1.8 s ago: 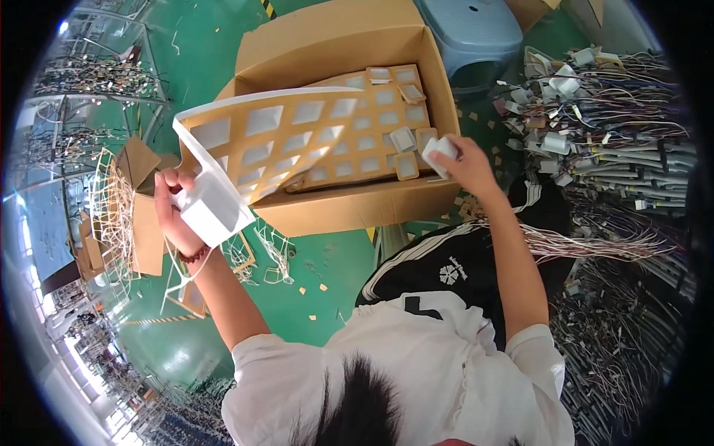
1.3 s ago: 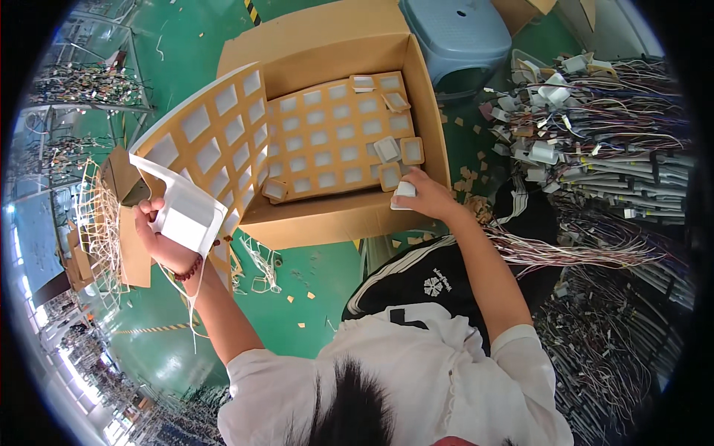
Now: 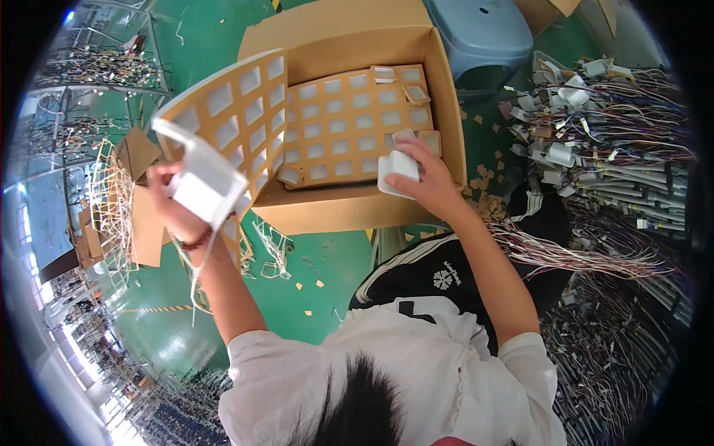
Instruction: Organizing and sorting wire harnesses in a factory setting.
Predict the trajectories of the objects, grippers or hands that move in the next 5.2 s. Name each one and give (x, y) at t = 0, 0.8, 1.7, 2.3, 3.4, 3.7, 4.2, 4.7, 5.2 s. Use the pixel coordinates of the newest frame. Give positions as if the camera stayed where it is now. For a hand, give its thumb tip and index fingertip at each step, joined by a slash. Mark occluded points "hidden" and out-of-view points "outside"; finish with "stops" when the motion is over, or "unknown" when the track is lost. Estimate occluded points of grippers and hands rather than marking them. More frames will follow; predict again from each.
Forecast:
white die-cut foam pad sheet with tan backing: (223, 139) (343, 158) (342, 183) (334, 178) (322, 195) (331, 198) (326, 197) (325, 201) (319, 196)
small white foam pad: (397, 173) (466, 138) hidden hidden hidden hidden hidden hidden hidden
small white foam pad: hidden hidden hidden hidden (392, 171) (444, 125) hidden hidden hidden
small white foam pad: hidden hidden hidden hidden hidden (413, 179) (428, 149) hidden hidden
left hand: (155, 175)/(173, 171) (363, 152)/(383, 160) (359, 217)/(358, 234) (316, 204)/(329, 197) (303, 241)/(307, 227) (301, 250)/(310, 238) (309, 261)/(316, 251) (311, 264)/(317, 260) (308, 263)/(318, 266)
right hand: (395, 179)/(399, 150) (463, 164)/(484, 122) (381, 213)/(384, 178) (404, 187)/(402, 174) (411, 170)/(413, 162) (451, 116)/(443, 121) (436, 122)/(429, 128) (405, 165)/(419, 154) (377, 177)/(390, 157)

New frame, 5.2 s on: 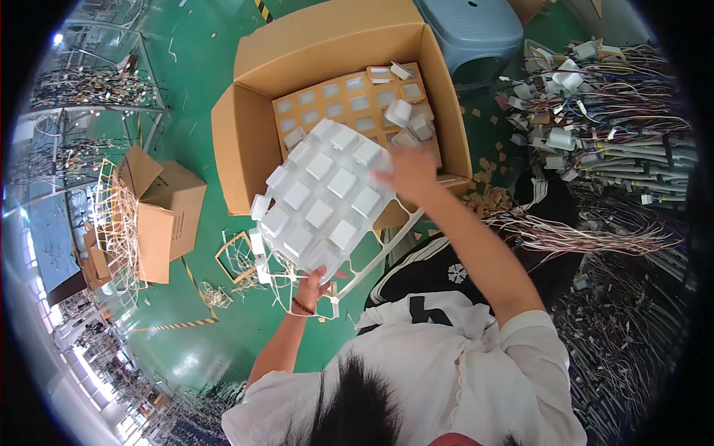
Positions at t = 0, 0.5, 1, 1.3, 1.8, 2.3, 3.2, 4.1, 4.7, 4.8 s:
white die-cut foam pad sheet with tan backing: (326, 198) (323, 204) (323, 204) (325, 194) (328, 206) (330, 206) (332, 208) (340, 205) (348, 203) (349, 196)
left hand: (320, 267)/(329, 269) (323, 260)/(339, 272) (331, 256)/(340, 256) (336, 241)/(351, 251) (350, 254)/(356, 273) (362, 250)/(371, 242) (381, 260)/(391, 264) (321, 244)/(337, 258) (309, 258)/(321, 274) (310, 257)/(323, 273)
right hand: (383, 175)/(395, 154) (389, 141)/(406, 116) (368, 196)/(376, 171) (404, 148)/(401, 165) (364, 226)/(372, 197) (420, 120)/(447, 91) (374, 156)/(393, 125) (385, 134)/(409, 95) (432, 87)/(429, 96) (395, 134)/(413, 119)

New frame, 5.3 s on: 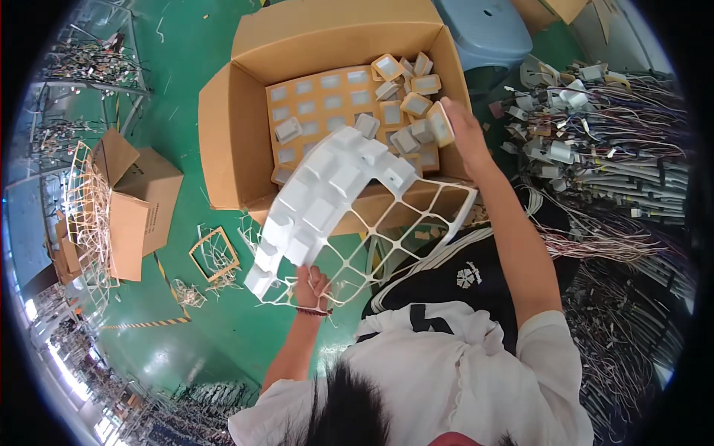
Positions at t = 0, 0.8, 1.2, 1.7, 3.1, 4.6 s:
white die-cut foam pad sheet with tan backing: (332, 206) (335, 201) (329, 214) (338, 213) (331, 225) (362, 192)
left hand: (300, 262)/(313, 279) (303, 266)/(307, 272) (309, 264)/(313, 275) (317, 255)/(322, 263) (329, 245)/(341, 248) (333, 234)/(355, 232)
right hand: (442, 105)/(439, 101) (459, 108)/(455, 115) (383, 158)/(391, 155) (360, 181)/(374, 165) (358, 179)/(367, 173) (339, 217)/(349, 193)

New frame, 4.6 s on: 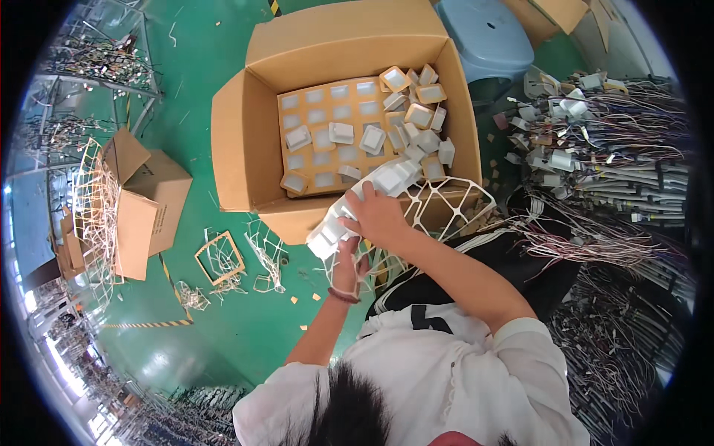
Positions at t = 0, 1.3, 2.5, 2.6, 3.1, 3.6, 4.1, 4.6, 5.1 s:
white die-cut foam pad sheet with tan backing: (368, 198) (268, 200) (298, 176) (301, 184) (315, 206) (308, 195) (309, 193) (293, 207) (312, 184)
small white foam pad: hidden hidden (420, 178) (444, 148) hidden hidden hidden hidden hidden
small white foam pad: hidden hidden hidden (383, 185) (344, 190) (410, 177) (469, 166) (456, 133) hidden
left hand: (340, 238)/(361, 237) (262, 215)/(276, 217) (263, 175)/(272, 186) (257, 181)/(266, 192) (278, 199)/(288, 206) (239, 191)/(254, 189) (247, 190)/(253, 189) (238, 207)/(250, 220) (267, 197)/(297, 208)
right hand: (345, 222)/(356, 198) (356, 161)/(356, 143) (425, 149)/(400, 154) (461, 121)/(432, 130) (356, 178)/(355, 158) (409, 175)/(401, 161) (489, 142)/(464, 144) (455, 138)/(461, 126) (381, 144)/(370, 145)

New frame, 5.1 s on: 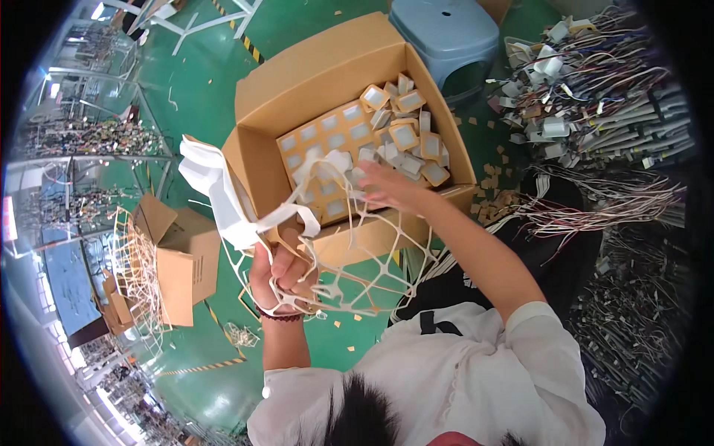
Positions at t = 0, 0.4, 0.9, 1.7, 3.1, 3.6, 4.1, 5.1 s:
white die-cut foam pad sheet with tan backing: (284, 223) (299, 213) (298, 203) (314, 180) (341, 233) (296, 223) (239, 263) (253, 240)
small white foam pad: (338, 164) (359, 148) (413, 141) hidden hidden hidden hidden hidden
left hand: (253, 240)/(275, 245) (279, 232)/(305, 224) (224, 225)/(235, 225) (313, 198)/(319, 199) (358, 252)/(371, 240) (270, 238)/(271, 212) (214, 269)/(215, 239) (232, 250)/(229, 246)
right hand: (362, 167)/(359, 169) (354, 148)/(351, 148) (419, 136)/(413, 146) (371, 164)/(381, 123) (351, 210)/(353, 219) (493, 100)/(478, 113) (351, 252)/(324, 198) (378, 336)/(363, 322)

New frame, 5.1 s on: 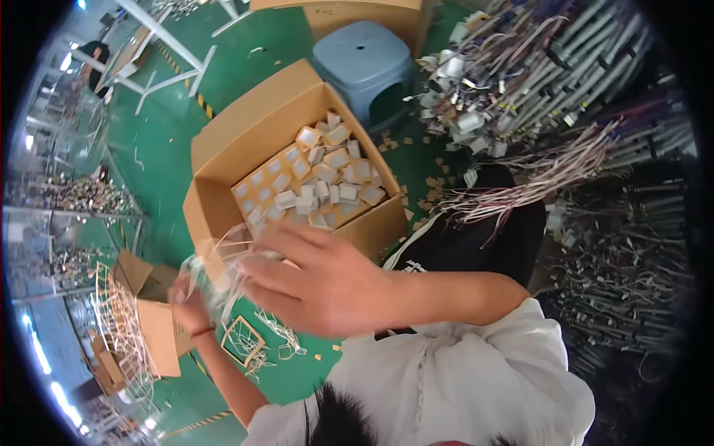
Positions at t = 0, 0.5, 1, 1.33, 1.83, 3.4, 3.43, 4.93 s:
white die-cut foam pad sheet with tan backing: (218, 273) (274, 336) hidden hidden hidden hidden hidden hidden
wire harness bundle with red and white ends: (535, 184) (535, 184) (535, 184) (546, 153) (500, 101) (507, 99) (510, 103) (533, 169)
left hand: (200, 283)/(197, 280) (215, 322)/(210, 322) (502, 164)/(503, 128) (551, 162)/(547, 149) (493, 139)/(496, 136) (517, 148)/(510, 140) (520, 146)/(516, 138) (486, 198)/(478, 191)
right hand: (290, 304)/(272, 289) (545, 393)/(535, 410) (597, 367)/(594, 367) (570, 176)/(563, 174) (513, 142)/(513, 135) (546, 168)/(581, 160) (556, 168)/(586, 163) (560, 171)/(563, 167)

